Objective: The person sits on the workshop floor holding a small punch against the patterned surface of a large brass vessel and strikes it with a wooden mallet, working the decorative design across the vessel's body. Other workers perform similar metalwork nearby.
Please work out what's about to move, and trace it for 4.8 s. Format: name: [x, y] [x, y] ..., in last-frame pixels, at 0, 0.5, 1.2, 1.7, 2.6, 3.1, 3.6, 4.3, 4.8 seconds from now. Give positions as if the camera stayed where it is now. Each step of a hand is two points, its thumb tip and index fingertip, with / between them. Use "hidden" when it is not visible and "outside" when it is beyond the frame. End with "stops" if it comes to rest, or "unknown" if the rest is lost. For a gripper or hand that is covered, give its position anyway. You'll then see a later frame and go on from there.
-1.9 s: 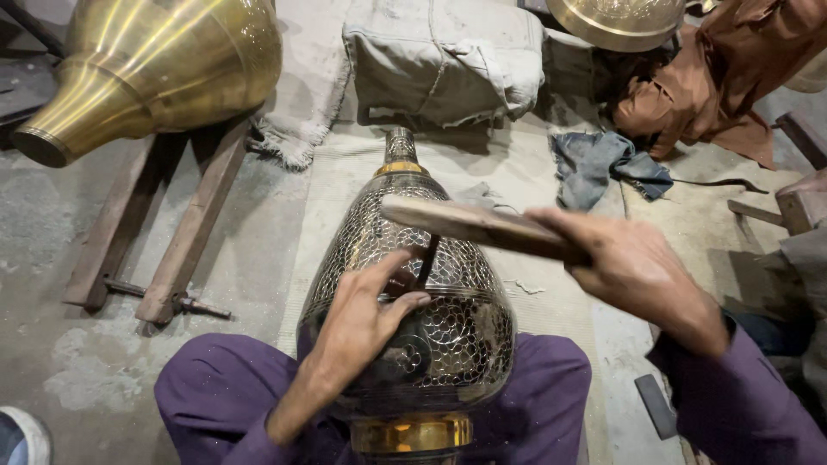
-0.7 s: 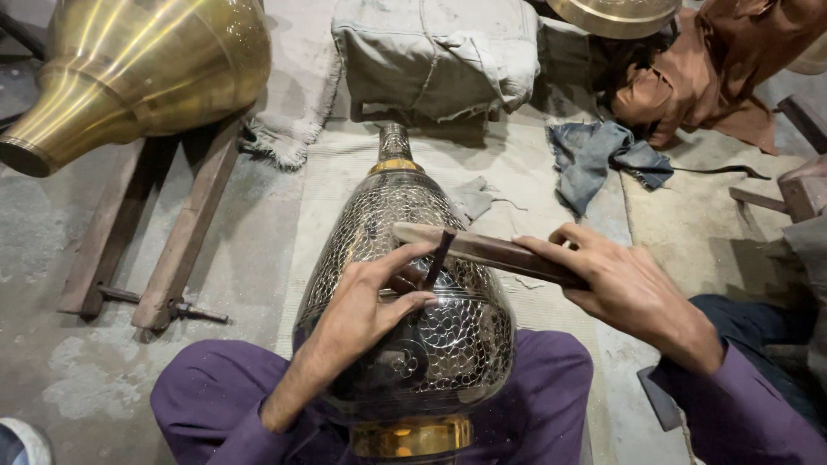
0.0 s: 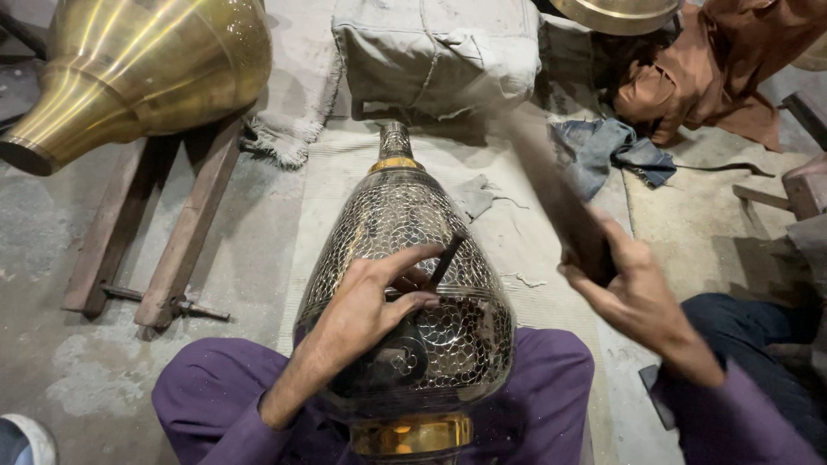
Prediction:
wooden mallet stick: [549, 187] [572, 206] [542, 295] [535, 246] [437, 156] [403, 154] [478, 236] [521, 165] [547, 162]
small dark metal punch: [445, 262] [450, 270] [472, 299] [452, 276] [409, 266] [389, 265] [424, 260] [435, 263] [437, 265]
left hand: [436, 298]/[440, 249] [440, 307]/[456, 256] [443, 316]/[481, 282] [434, 308]/[455, 263] [410, 296]/[405, 251] [405, 296]/[380, 253] [428, 296]/[423, 250] [432, 304]/[430, 251] [434, 303]/[433, 251]
right hand: [566, 273]/[560, 205] [577, 287]/[584, 241] [570, 333]/[582, 302] [575, 292]/[576, 253] [541, 209]/[495, 166] [514, 207]/[465, 165] [547, 260]/[509, 210] [558, 265]/[544, 202] [557, 264]/[549, 214]

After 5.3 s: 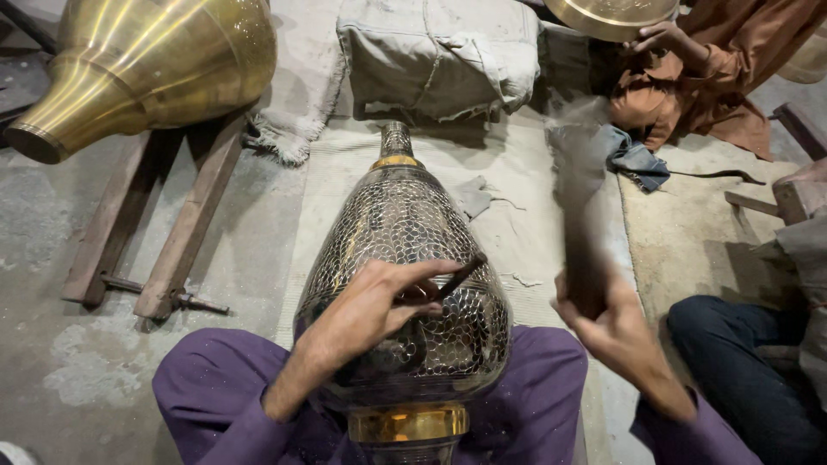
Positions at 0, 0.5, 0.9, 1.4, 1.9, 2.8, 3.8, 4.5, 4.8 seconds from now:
wooden mallet stick: [581, 217] [598, 241] [613, 289] [540, 293] [505, 234] [397, 182] [481, 243] [477, 162] [499, 161]
small dark metal punch: [459, 276] [457, 280] [473, 296] [475, 299] [438, 263] [383, 267] [410, 258] [416, 258] [420, 258]
left hand: [440, 311]/[460, 261] [439, 308]/[462, 261] [436, 316]/[477, 282] [424, 314]/[477, 282] [428, 296]/[438, 253] [401, 295]/[383, 256] [415, 292]/[409, 243] [419, 291]/[412, 244] [422, 295]/[415, 247]
right hand: [564, 304]/[569, 265] [572, 317]/[590, 290] [572, 324]/[586, 298] [569, 327]/[575, 302] [562, 267]/[546, 214] [489, 179]/[446, 161] [549, 265]/[508, 218] [550, 240]/[518, 183] [543, 240]/[521, 182]

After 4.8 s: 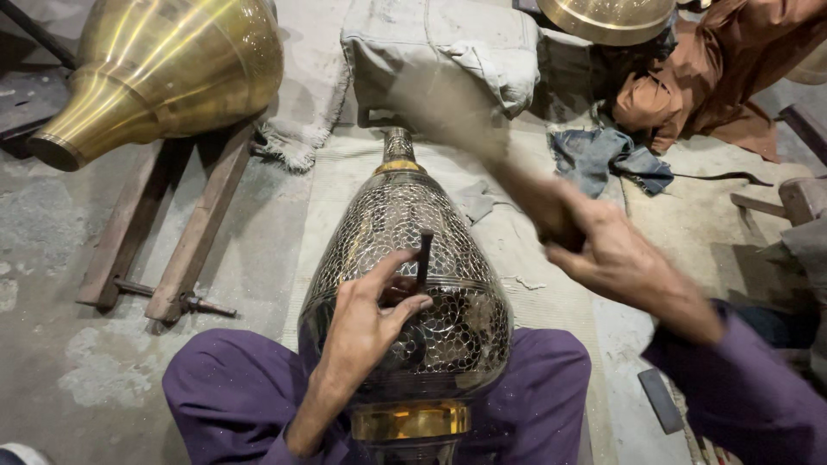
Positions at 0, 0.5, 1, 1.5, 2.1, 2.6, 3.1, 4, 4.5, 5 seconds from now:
wooden mallet stick: [501, 165] [554, 201] [595, 255] [556, 281] [469, 217] [428, 232] [479, 244] [455, 226] [460, 231] [487, 245]
small dark metal punch: [424, 262] [440, 269] [460, 288] [458, 293] [409, 269] [387, 288] [411, 272] [420, 271] [425, 275] [441, 283]
left hand: [426, 298]/[419, 251] [433, 305]/[438, 258] [435, 320]/[466, 274] [431, 319]/[466, 277] [405, 300]/[402, 258] [406, 313]/[387, 278] [421, 303]/[408, 257] [423, 303]/[414, 261] [423, 307]/[418, 264] [426, 318]/[437, 271]
right hand: [547, 243]/[524, 186] [556, 273]/[552, 224] [560, 316]/[573, 274] [563, 314]/[577, 275] [548, 229]/[507, 188] [520, 215]/[462, 198] [542, 258]/[503, 214] [543, 237]/[503, 202] [539, 246]/[502, 202] [540, 274]/[533, 217]

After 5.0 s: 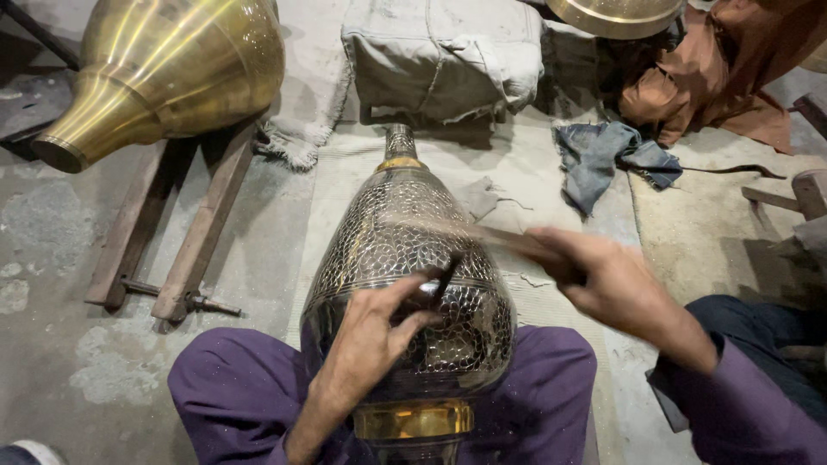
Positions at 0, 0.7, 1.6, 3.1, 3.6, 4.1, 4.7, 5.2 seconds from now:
wooden mallet stick: [491, 242] [633, 264] [445, 232] [519, 165] [560, 198] [592, 244] [533, 343] [521, 278]
small dark metal punch: [445, 280] [467, 317] [401, 289] [433, 283] [439, 286] [457, 301] [461, 341] [448, 307]
left hand: [430, 315]/[440, 268] [411, 339]/[476, 298] [409, 321]/[400, 283] [423, 318]/[428, 270] [431, 318]/[437, 270] [431, 326]/[460, 281] [428, 337]/[483, 328] [433, 330]/[454, 289]
right hand: [546, 270]/[538, 212] [561, 309]/[572, 282] [529, 232]/[495, 205] [559, 256]/[526, 206] [563, 265]/[544, 224] [569, 296]/[571, 259] [559, 355]/[563, 344] [588, 315]/[576, 271]

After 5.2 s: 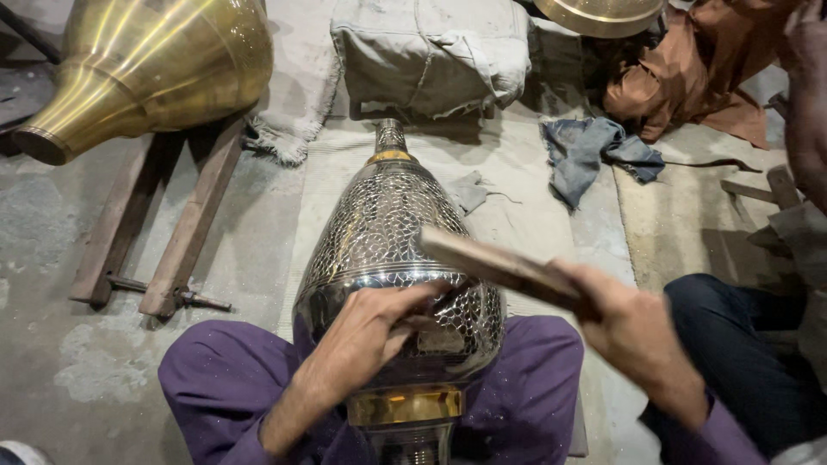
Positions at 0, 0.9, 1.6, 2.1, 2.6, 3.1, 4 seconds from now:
wooden mallet stick: [510, 271] [424, 218] [492, 259] [497, 216] [481, 230] [503, 251] [673, 293]
small dark metal punch: [439, 300] [384, 300] [425, 277] [427, 281] [433, 280] [444, 290] [475, 313]
left hand: [425, 322]/[446, 282] [406, 323]/[383, 288] [420, 313]/[424, 266] [416, 313]/[422, 270] [419, 314]/[430, 269] [419, 318]/[444, 271] [421, 337]/[477, 298]
right hand: [575, 306]/[564, 263] [542, 236]/[499, 202] [562, 294]/[534, 239] [559, 269]/[537, 216] [554, 267]/[539, 228] [565, 298]/[561, 256] [566, 342]/[588, 309]

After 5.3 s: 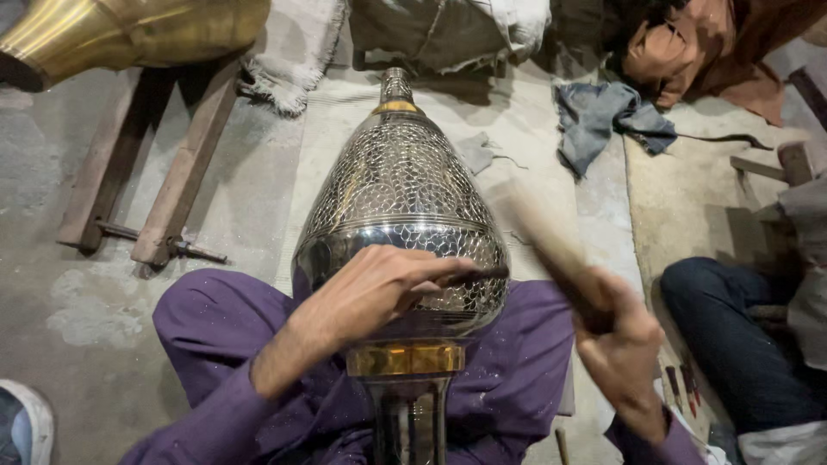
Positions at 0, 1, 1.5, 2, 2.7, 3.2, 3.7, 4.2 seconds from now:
wooden mallet stick: [556, 256] [441, 217] [478, 218] [516, 246] [630, 207] [699, 222] [699, 308] [625, 413]
small dark metal punch: [478, 274] [400, 263] [415, 252] [462, 256] [470, 263] [473, 268] [487, 295] [490, 342]
left hand: [438, 291]/[476, 261] [413, 278]/[396, 244] [419, 271]/[415, 233] [440, 288]/[463, 239] [445, 293]/[472, 245] [446, 296]/[478, 250] [451, 306]/[489, 280] [451, 310]/[490, 321]
right hand: [572, 309]/[588, 274] [553, 203]/[511, 170] [594, 239]/[553, 201] [585, 294]/[564, 238] [584, 294]/[602, 248] [597, 310]/[622, 270] [574, 345]/[594, 315] [549, 378]/[577, 372]

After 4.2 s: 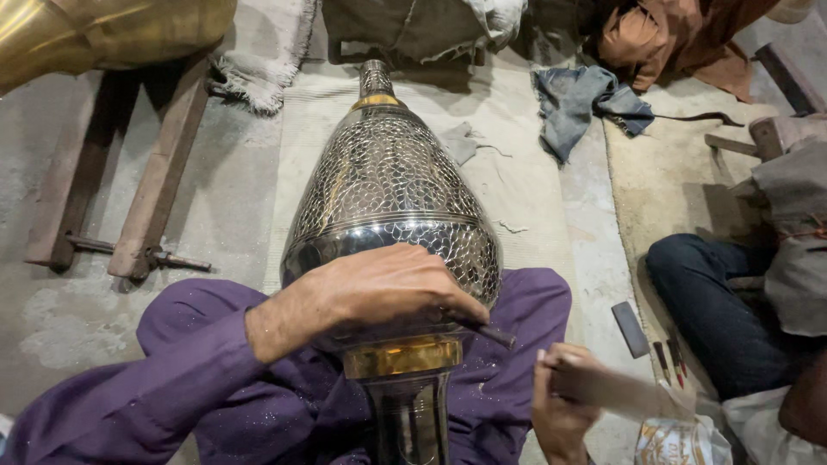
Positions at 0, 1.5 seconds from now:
wooden mallet stick: [618, 390] [598, 224]
small dark metal punch: [486, 332] [453, 265]
left hand: [445, 302]/[484, 311] [422, 293]/[450, 249]
right hand: [544, 361]/[570, 354] [573, 291]/[607, 250]

